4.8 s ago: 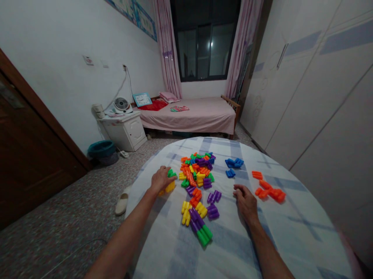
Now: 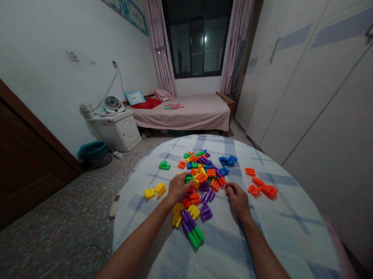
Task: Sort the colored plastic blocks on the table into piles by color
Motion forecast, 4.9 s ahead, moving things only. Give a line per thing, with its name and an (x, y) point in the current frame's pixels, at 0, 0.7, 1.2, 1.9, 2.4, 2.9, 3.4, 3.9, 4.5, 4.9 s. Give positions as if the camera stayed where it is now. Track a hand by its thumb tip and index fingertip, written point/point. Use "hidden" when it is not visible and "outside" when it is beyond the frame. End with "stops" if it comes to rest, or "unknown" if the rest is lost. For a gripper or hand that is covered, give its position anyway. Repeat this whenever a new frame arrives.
green plastic block: (189, 179) (187, 178) hidden hidden hidden (160, 164) (164, 163) (160, 167) stops
left hand: (191, 179)/(190, 175) (189, 177)/(189, 174) (193, 178)/(193, 176) (192, 179)/(193, 178) (193, 181)/(194, 176) (163, 166)/(163, 163) (166, 164)/(163, 160) (161, 172)/(159, 165) (192, 166)/(194, 165) (197, 166)/(199, 164)

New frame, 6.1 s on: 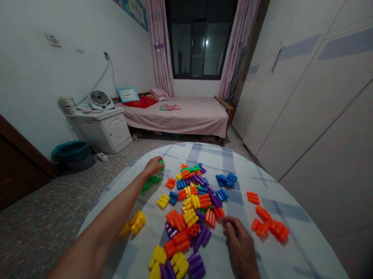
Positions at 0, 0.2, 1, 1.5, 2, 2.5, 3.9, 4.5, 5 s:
green plastic block: (161, 164) (154, 168) (152, 170) (152, 170) (152, 170) (152, 170) (152, 170) hidden hidden
green plastic block: hidden hidden (188, 173) (193, 171) (198, 169) (175, 163) (167, 172) stops
green plastic block: hidden hidden (197, 168) (197, 168) (197, 168) (197, 168) (193, 163) (161, 170) hidden
left hand: (162, 166)/(164, 164) (153, 171)/(155, 168) (187, 179)/(189, 172) (186, 167)/(191, 164) (196, 176)/(197, 171) (175, 165)/(174, 163) (188, 165)/(193, 163) (162, 169)/(164, 167) (169, 173)/(171, 173)

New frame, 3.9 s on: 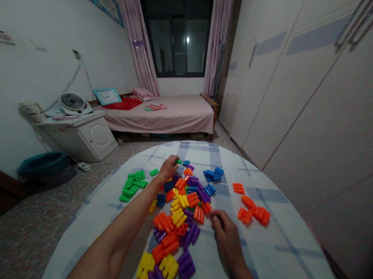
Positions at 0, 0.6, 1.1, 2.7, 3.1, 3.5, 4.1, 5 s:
green plastic block: (179, 162) (147, 173) hidden hidden hidden hidden hidden hidden
green plastic block: hidden hidden hidden (200, 204) (194, 197) (188, 189) (132, 178) (129, 183)
green plastic block: hidden hidden hidden hidden hidden hidden (189, 209) (184, 201)
left hand: (175, 165)/(179, 162) (148, 172)/(151, 170) (156, 176)/(158, 175) (198, 196)/(199, 195) (200, 201)/(200, 201) (187, 185)/(185, 187) (133, 180)/(135, 175) (195, 216)/(195, 209)

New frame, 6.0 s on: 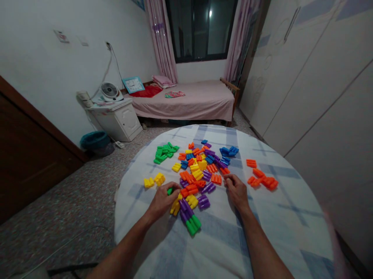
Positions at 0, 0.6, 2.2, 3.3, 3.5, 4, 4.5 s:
green plastic block: (170, 191) (159, 151) hidden hidden hidden hidden hidden
left hand: (180, 190)/(181, 191) (166, 162)/(165, 151) (170, 160)/(174, 160) unknown
right hand: (228, 179)/(224, 178) (228, 180)/(225, 178) (228, 180)/(224, 179) (228, 181)/(224, 180) (227, 181)/(224, 180) (226, 180)/(224, 179) (217, 185)/(219, 178)

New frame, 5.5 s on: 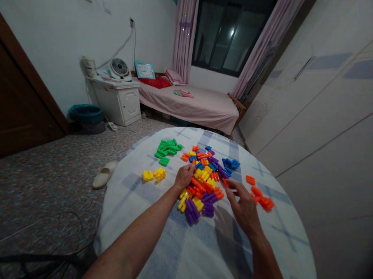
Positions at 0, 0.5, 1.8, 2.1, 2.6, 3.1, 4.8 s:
blue plastic block: hidden hidden (228, 171) (228, 171) (228, 171) (228, 171) (226, 185)
left hand: (194, 164)/(196, 173) (194, 165)/(196, 173) (195, 167)/(195, 174) (195, 166)/(195, 174) (199, 173)/(201, 168) (199, 174)/(199, 170) (216, 175)/(211, 180)
right hand: (227, 189)/(224, 181) (215, 192)/(203, 175) (208, 180)/(205, 173) (209, 181)/(206, 175) (206, 179)/(206, 171) (224, 183)/(221, 179) (228, 185)/(227, 184)

